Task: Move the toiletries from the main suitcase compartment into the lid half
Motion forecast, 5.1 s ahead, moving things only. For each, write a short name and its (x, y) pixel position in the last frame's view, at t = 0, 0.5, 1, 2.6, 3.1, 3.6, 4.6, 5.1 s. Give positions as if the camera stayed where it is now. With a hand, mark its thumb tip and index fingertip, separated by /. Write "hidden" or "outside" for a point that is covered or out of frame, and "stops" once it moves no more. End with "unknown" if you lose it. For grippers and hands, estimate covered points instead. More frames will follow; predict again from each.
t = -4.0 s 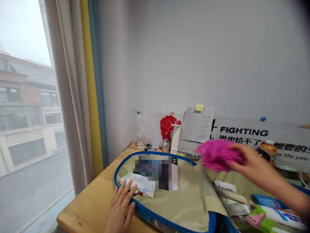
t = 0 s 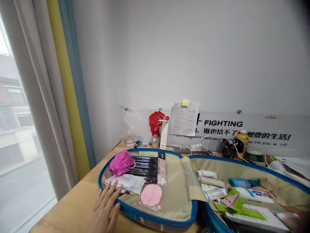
green and pink sachet: (231, 199) (231, 199) hidden (230, 200) (213, 168) (140, 170) (143, 177) (143, 177)

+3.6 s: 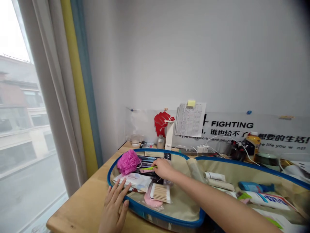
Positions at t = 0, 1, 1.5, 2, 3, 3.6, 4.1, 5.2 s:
green and pink sachet: (147, 170) (153, 177) stops
green and pink sachet: (244, 197) hidden hidden (187, 168) (152, 174) stops
green and pink sachet: (272, 222) (272, 222) (272, 222) (272, 222) (272, 222) (248, 219) hidden (150, 167)

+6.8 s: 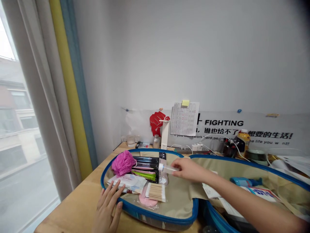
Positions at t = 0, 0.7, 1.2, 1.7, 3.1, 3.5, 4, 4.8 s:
small clear bottle with white cap: (168, 169) (136, 176) stops
beige tube: (212, 182) (212, 182) (212, 182) (209, 178) (141, 172) stops
small white tube with dark band: (207, 173) (207, 173) (207, 173) (207, 173) (207, 173) (203, 168) (148, 161) (141, 165)
right hand: (172, 172)/(171, 170) (139, 175)/(142, 170) (215, 180)/(210, 176) (215, 182)/(214, 179) (203, 172)/(201, 169) (208, 171)/(204, 169) (151, 164)/(154, 161) (155, 154)/(156, 153)

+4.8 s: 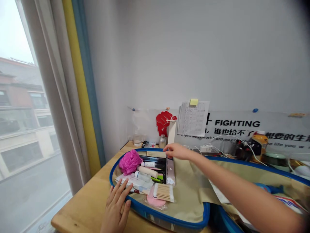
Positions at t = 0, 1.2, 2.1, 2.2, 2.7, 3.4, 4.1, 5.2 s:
small white and orange packet: hidden (218, 176) (172, 182) stops
wide white squeeze tube: (220, 194) (220, 194) (220, 194) (220, 194) (220, 194) (227, 194) (160, 155) (150, 160)
right hand: (163, 154)/(164, 153) (217, 176)/(221, 177) (169, 181)/(172, 178) (168, 182)/(170, 178) (216, 170)/(214, 170) (245, 202)/(233, 194) (162, 159)/(163, 154) (266, 217)/(237, 202)

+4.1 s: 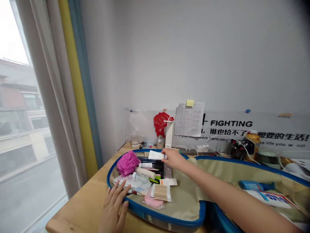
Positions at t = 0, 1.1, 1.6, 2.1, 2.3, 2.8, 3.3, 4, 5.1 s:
wide white squeeze tube: (157, 155) (147, 161) stops
long white box: (263, 219) (263, 219) (255, 215) (229, 165) (180, 148) (148, 151) (148, 154) stops
long black cylinder with silver ring: outside outside outside outside hidden hidden hidden hidden (259, 195)
right hand: (159, 159)/(161, 154) (258, 213)/(232, 199) (277, 232)/(240, 204) (243, 170)/(229, 157) (187, 152)/(181, 143) (149, 156)/(150, 149) (149, 158)/(149, 152) (154, 155)/(153, 147) (251, 192)/(234, 172)

